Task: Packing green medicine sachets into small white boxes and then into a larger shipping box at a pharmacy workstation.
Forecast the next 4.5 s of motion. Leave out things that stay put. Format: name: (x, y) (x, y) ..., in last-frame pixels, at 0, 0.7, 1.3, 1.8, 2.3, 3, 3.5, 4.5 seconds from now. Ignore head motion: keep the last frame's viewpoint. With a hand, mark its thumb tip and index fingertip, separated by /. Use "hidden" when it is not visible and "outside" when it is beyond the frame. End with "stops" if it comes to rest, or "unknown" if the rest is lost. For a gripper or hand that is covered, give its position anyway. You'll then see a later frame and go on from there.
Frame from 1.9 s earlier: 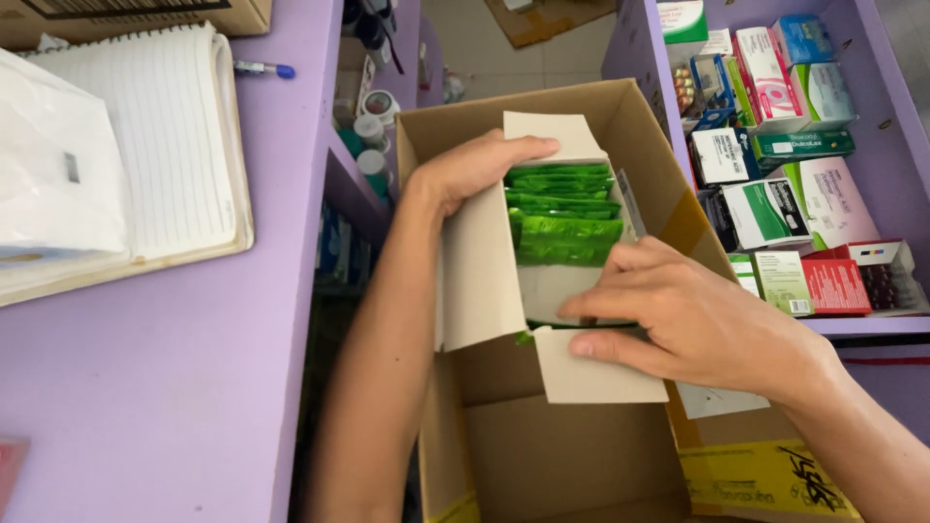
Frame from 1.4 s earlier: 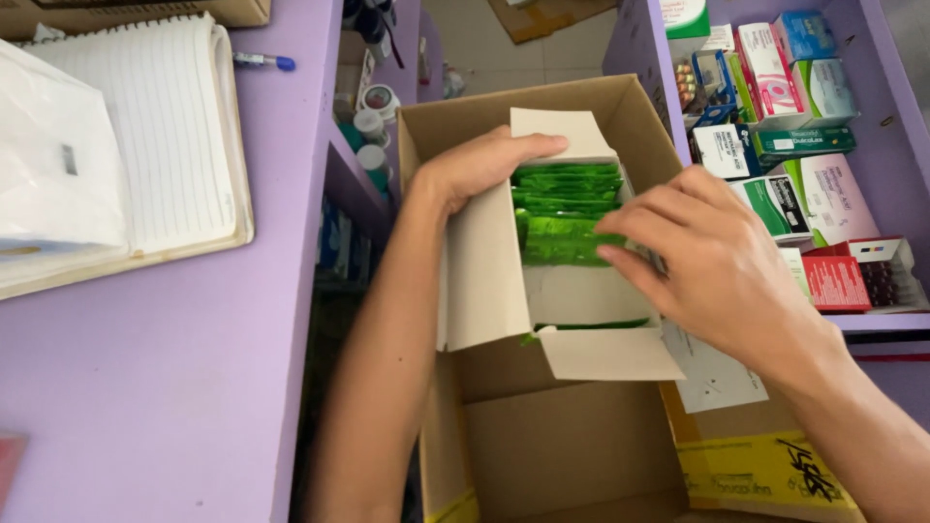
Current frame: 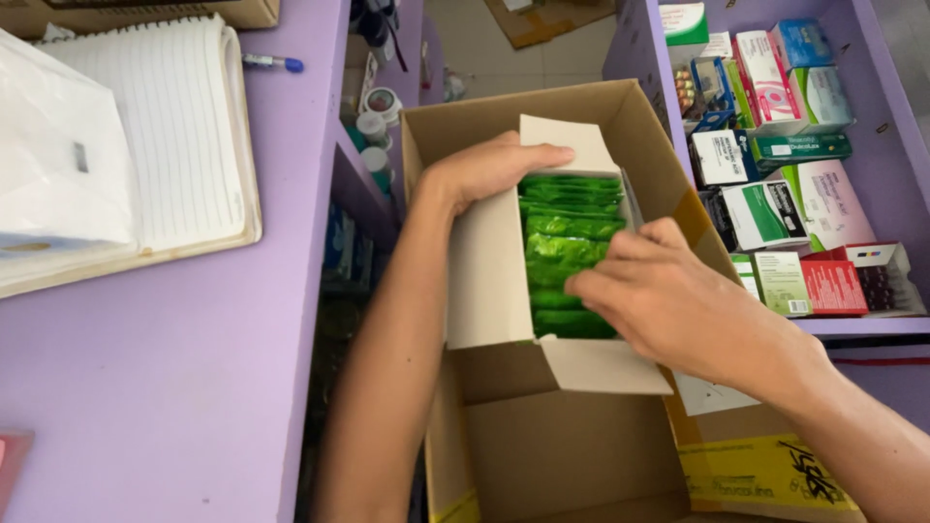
small white carton: (573, 256) (578, 240) (605, 258) (613, 270) (604, 263) (601, 256) (613, 265) (607, 258)
stack of green sachets: (571, 250) (571, 221) (592, 216) (596, 230) (599, 218) (598, 214) (598, 235) (602, 219)
left hand: (569, 153)/(578, 158) (558, 128)/(569, 133) (598, 153)/(605, 149) (590, 205)/(595, 188) (579, 192)/(583, 190) (571, 184)/(565, 168) (584, 192)/(589, 191) (578, 186)/(585, 182)
right hand: (599, 313)/(581, 290) (603, 304)/(589, 276) (605, 246)/(621, 198) (612, 255)/(625, 219) (609, 290)/(609, 267) (596, 308)/(594, 291) (611, 268)/(613, 215) (614, 295)/(616, 271)

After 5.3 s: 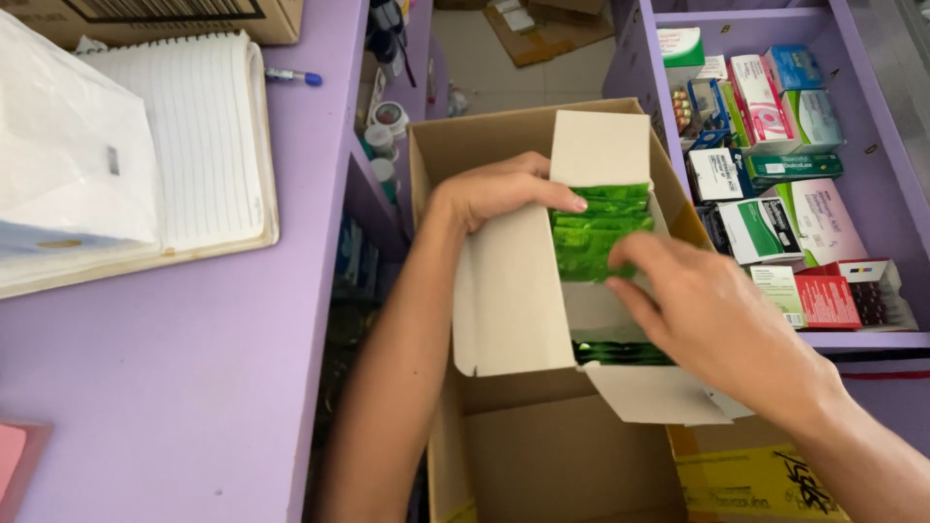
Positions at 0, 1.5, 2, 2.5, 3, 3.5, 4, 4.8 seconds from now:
stack of green sachets: (599, 238) (601, 233) (603, 283) (595, 255) (595, 255) (591, 266) (588, 263) (588, 256)
left hand: (579, 205)/(586, 204) (591, 197)/(593, 203) (577, 242)/(598, 207) (570, 213)/(582, 202) (571, 209)/(583, 206) (573, 204)/(579, 193) stops
right hand: (610, 287)/(619, 262) (618, 297)/(628, 282) (613, 300)/(610, 274) (600, 323)/(602, 308) (611, 326)/(590, 309) (595, 324)/(593, 236) (592, 313)/(608, 295) (607, 287)/(602, 246)

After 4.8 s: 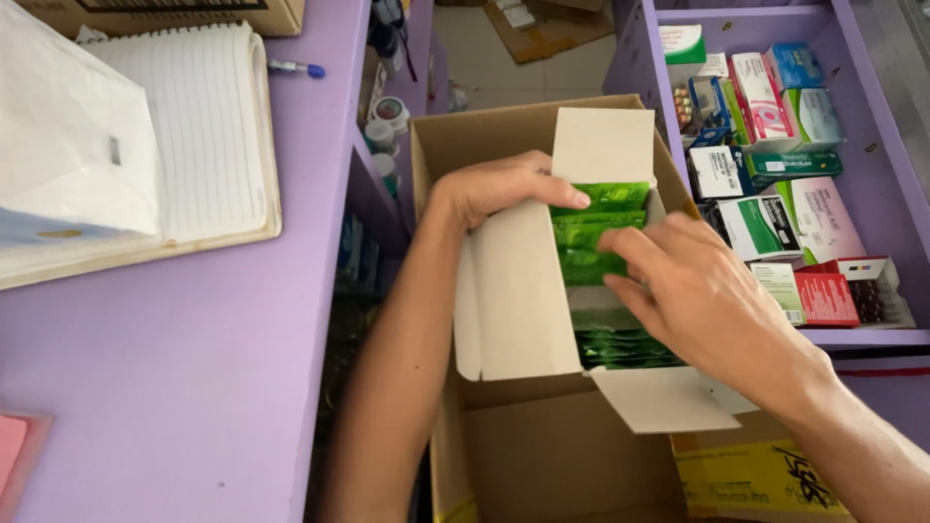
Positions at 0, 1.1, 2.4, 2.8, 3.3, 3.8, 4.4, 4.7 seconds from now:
small white carton: (607, 276) (605, 271) (617, 301) (629, 313) (613, 298) (615, 279) stops
stack of green sachets: (593, 254) (597, 277) (611, 314) (620, 336) (610, 343) (620, 340) stops
left hand: (580, 200)/(593, 204) (581, 196)/(589, 195) (585, 225)/(595, 221) (595, 237)/(602, 235) (582, 225)/(594, 219) (581, 210)/(592, 192) (609, 186)/(592, 192) (608, 186)/(600, 188)
right hand: (612, 286)/(608, 245) (617, 292)/(616, 264) (603, 326)/(608, 234) (610, 337)/(599, 247) (595, 319)/(604, 287) (616, 282)/(603, 212) (611, 307)/(615, 209) (607, 304)/(623, 192)

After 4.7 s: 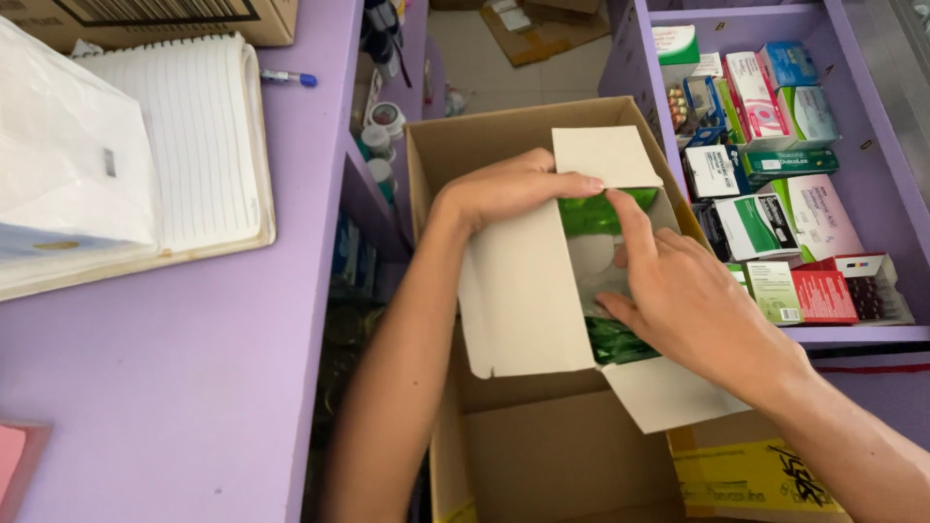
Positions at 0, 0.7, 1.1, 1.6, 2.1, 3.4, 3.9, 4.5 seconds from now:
small white carton: (616, 276) (616, 284) (618, 295) (610, 288) (618, 287) (612, 291) (671, 210) (719, 207)
stack of green sachets: (616, 340) (609, 322) (613, 336) (619, 351) (633, 339) (626, 347) (636, 263) (689, 250)
left hand: (599, 185)/(593, 187) (600, 193)/(598, 189) (595, 207)/(594, 191) (590, 197)/(580, 185) (595, 195)/(592, 185) (595, 187)/(603, 178) (575, 68)/(573, 56) (540, 205)/(565, 208)
right hand: (601, 302)/(614, 190) (603, 306)/(600, 215) (609, 305)/(592, 260) (626, 286)/(593, 234) (617, 248)/(619, 229) (649, 208)/(638, 172) (778, 147)/(753, 119) (874, 167)/(836, 140)

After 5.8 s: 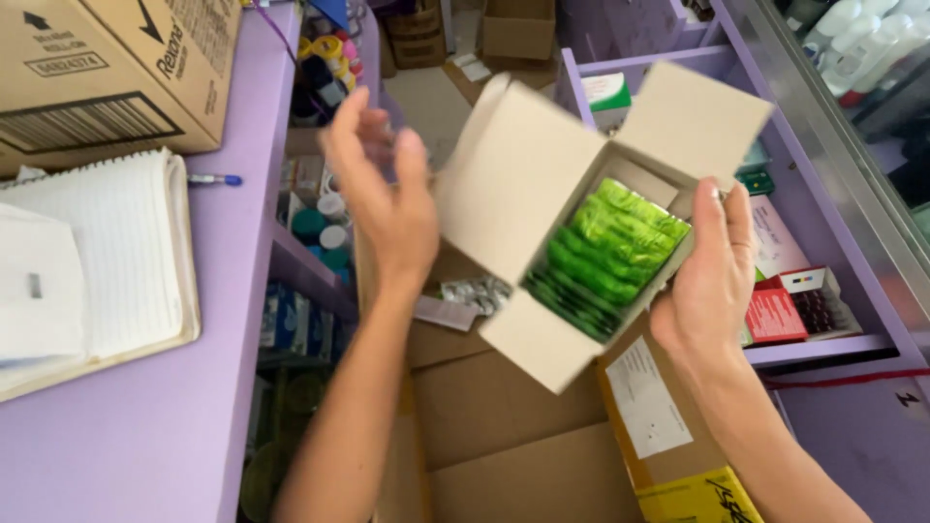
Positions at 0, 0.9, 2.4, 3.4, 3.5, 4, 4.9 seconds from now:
small white carton: (602, 241) (587, 271) (553, 306) (467, 328) (469, 320) (476, 293) (482, 301)
stack of green sachets: (604, 259) (612, 341) (559, 355) (468, 378) (473, 368) (491, 331) (487, 315)
left hand: (415, 138)/(395, 109) (619, 328)/(587, 323) (550, 234)/(543, 207) (463, 264)/(471, 232) (456, 260)/(458, 237) (452, 241)/(450, 219) (452, 252)/(454, 233)
right hand: (714, 186)/(704, 170) (667, 194)/(651, 189) (591, 210)/(573, 196) (484, 200)/(484, 197) (478, 207)/(478, 204) (475, 247)/(477, 245) (515, 242)/(517, 244)

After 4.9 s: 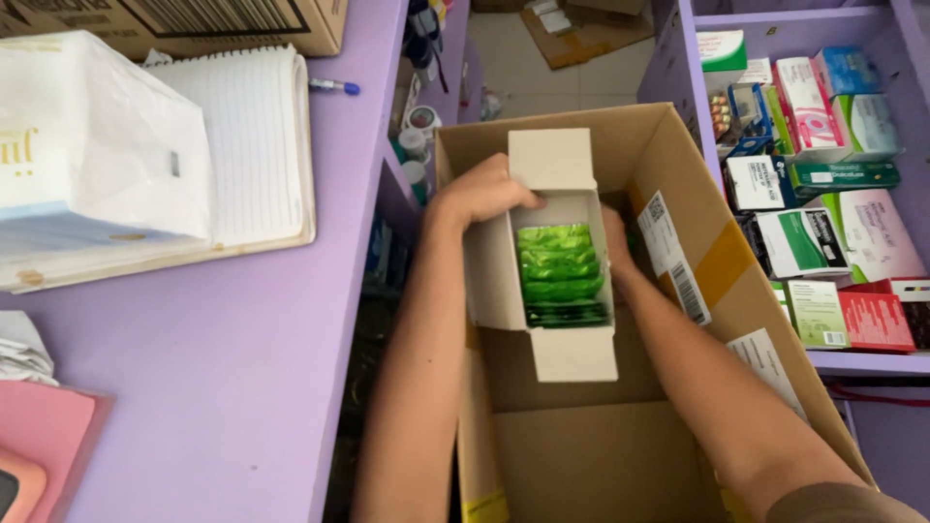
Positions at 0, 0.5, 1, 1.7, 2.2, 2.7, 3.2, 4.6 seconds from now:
small white carton: (558, 259) (555, 250) (549, 249) (554, 258) (557, 259) (559, 256) (561, 257) (567, 235)
stack of green sachets: (561, 273) (559, 262) (557, 279) (563, 282) (569, 282) (570, 297) (566, 303) (587, 276)
folded paper leaflet: hidden (618, 121) (575, 237) (548, 262) (557, 250) (518, 237) (513, 230) (539, 233)
left hand: (540, 203)/(541, 186) (534, 194)/(529, 174) (525, 195)/(524, 179) (527, 202)/(529, 190) (531, 201)/(532, 187) (534, 184)/(539, 183) (536, 181)/(535, 188) (552, 174)/(547, 162)
right hand: (583, 211)/(584, 214) (623, 117)/(614, 133) (580, 228)/(569, 211) (543, 230)/(536, 224) (540, 179)/(543, 192) (498, 245)/(515, 192) (494, 243)/(517, 192) (536, 222)/(554, 175)

